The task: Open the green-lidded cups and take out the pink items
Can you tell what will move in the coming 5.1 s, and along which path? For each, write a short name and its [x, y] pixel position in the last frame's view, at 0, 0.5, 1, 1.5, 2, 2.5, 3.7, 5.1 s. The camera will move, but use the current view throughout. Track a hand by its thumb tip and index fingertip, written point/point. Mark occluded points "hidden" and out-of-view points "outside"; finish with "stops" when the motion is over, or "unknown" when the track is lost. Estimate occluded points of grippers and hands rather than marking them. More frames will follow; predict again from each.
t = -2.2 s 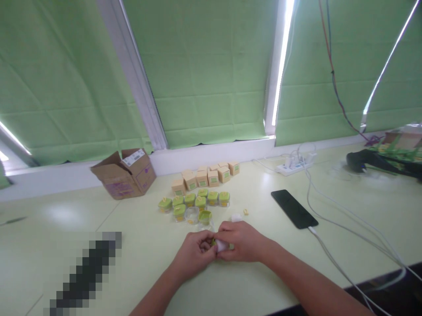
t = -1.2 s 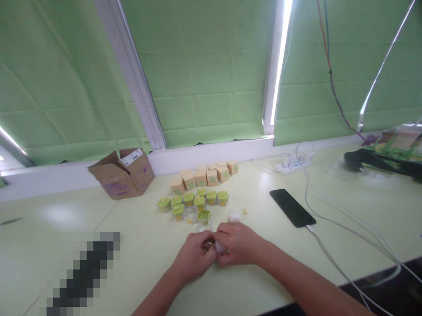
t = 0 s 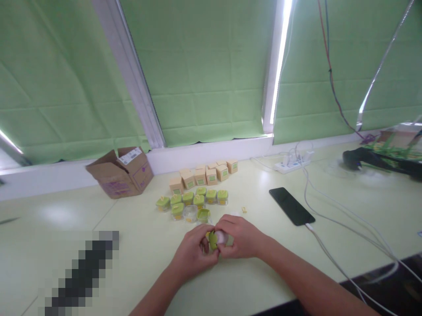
pink cylindrical item: [221, 237] [227, 220] [232, 213] [234, 227] [234, 228] [233, 227] hidden hidden
right hand: [222, 246]/[217, 235] [227, 224]/[222, 217] [230, 217]/[231, 212] [235, 231]/[234, 226] [235, 233]/[236, 228] [229, 231]/[230, 226] [222, 241]/[223, 240] [217, 244]/[222, 243]

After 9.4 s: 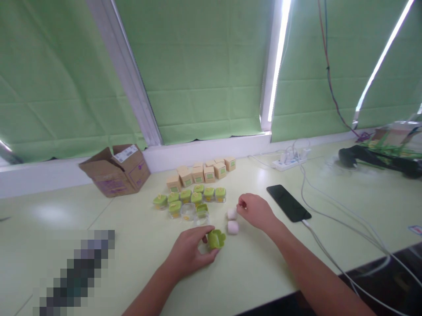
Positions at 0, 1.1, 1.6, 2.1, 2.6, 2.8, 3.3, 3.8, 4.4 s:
left hand: [212, 250]/[215, 230] [213, 248]/[214, 229] [213, 247]/[214, 229] [201, 228]/[203, 228] [178, 213]/[180, 201] [176, 212]/[178, 199] [176, 214]/[174, 200] [178, 213]/[172, 206] [179, 211]/[171, 200]
right hand: [242, 206]/[242, 208] [251, 209]/[250, 212] [246, 206]/[249, 210] [239, 204]/[242, 209] stops

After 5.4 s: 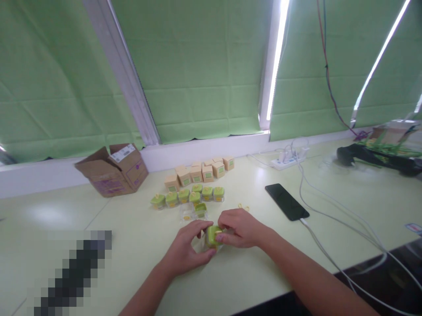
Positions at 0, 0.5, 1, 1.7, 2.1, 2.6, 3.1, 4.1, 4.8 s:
green lid: [214, 234] [214, 235] [214, 235] [219, 225] [220, 222] [220, 222] [220, 222] [220, 238] [214, 235]
clear plastic cup: [208, 241] [208, 241] [208, 241] [208, 242] [192, 238] [192, 236] [191, 237] hidden hidden
pink cylindrical item: hidden hidden hidden [214, 233] [216, 230] [216, 230] [216, 230] [214, 248] [206, 240]
left hand: [210, 248]/[213, 225] [212, 248]/[214, 225] [211, 247]/[214, 224] [204, 251]/[210, 227] [189, 245]/[199, 225] [192, 243]/[197, 223] [189, 244]/[194, 220] [206, 241]/[215, 233] [203, 248]/[208, 228]
right hand: [217, 239]/[224, 233] [215, 234]/[222, 236] [215, 233]/[220, 236] [224, 219]/[223, 224] [225, 216]/[226, 223] [225, 217]/[225, 223] [225, 217]/[225, 223] [215, 224]/[223, 241] [216, 224]/[222, 240]

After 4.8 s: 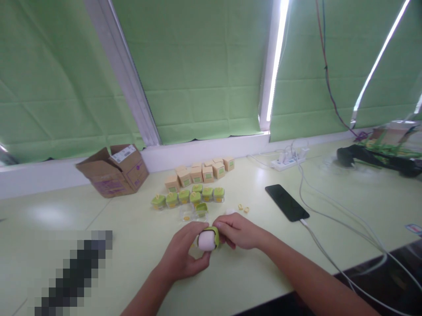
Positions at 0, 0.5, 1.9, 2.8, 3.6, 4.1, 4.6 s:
green lid: [214, 235] [205, 236] hidden [206, 234] [202, 226] [204, 226] [206, 228]
pink cylindrical item: [206, 241] [213, 233] [210, 239] [215, 233] [232, 202] [217, 216] hidden
left hand: [203, 248]/[208, 228] [207, 245]/[210, 226] [201, 240]/[209, 226] [205, 244]/[210, 222] [200, 233]/[200, 217] [202, 234]/[201, 217] [204, 236]/[204, 219]
right hand: [215, 224]/[222, 240] [213, 254]/[206, 224] [209, 246]/[208, 237] [217, 239]/[212, 228] [230, 206]/[227, 198] [220, 221]/[216, 214] unknown

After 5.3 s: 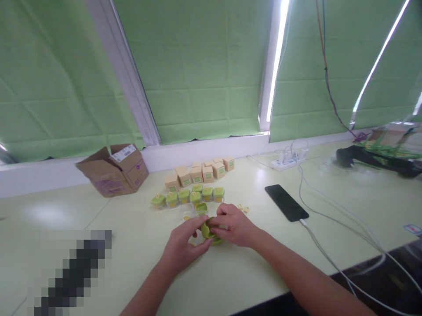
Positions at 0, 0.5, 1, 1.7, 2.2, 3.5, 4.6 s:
green lid: [207, 229] [210, 234] [210, 233] [210, 234] [209, 232] [207, 233] [171, 223]
left hand: [207, 237]/[208, 219] [211, 241]/[212, 222] [212, 239]/[213, 222] [211, 239]/[213, 221] [207, 239]/[212, 221] [206, 237]/[213, 221] [170, 227]/[170, 218]
right hand: [212, 229]/[209, 227] [214, 231]/[216, 233] [213, 227]/[214, 230] [214, 229]/[215, 229] [214, 230]/[214, 229] [213, 233]/[215, 233] [240, 206]/[239, 210]

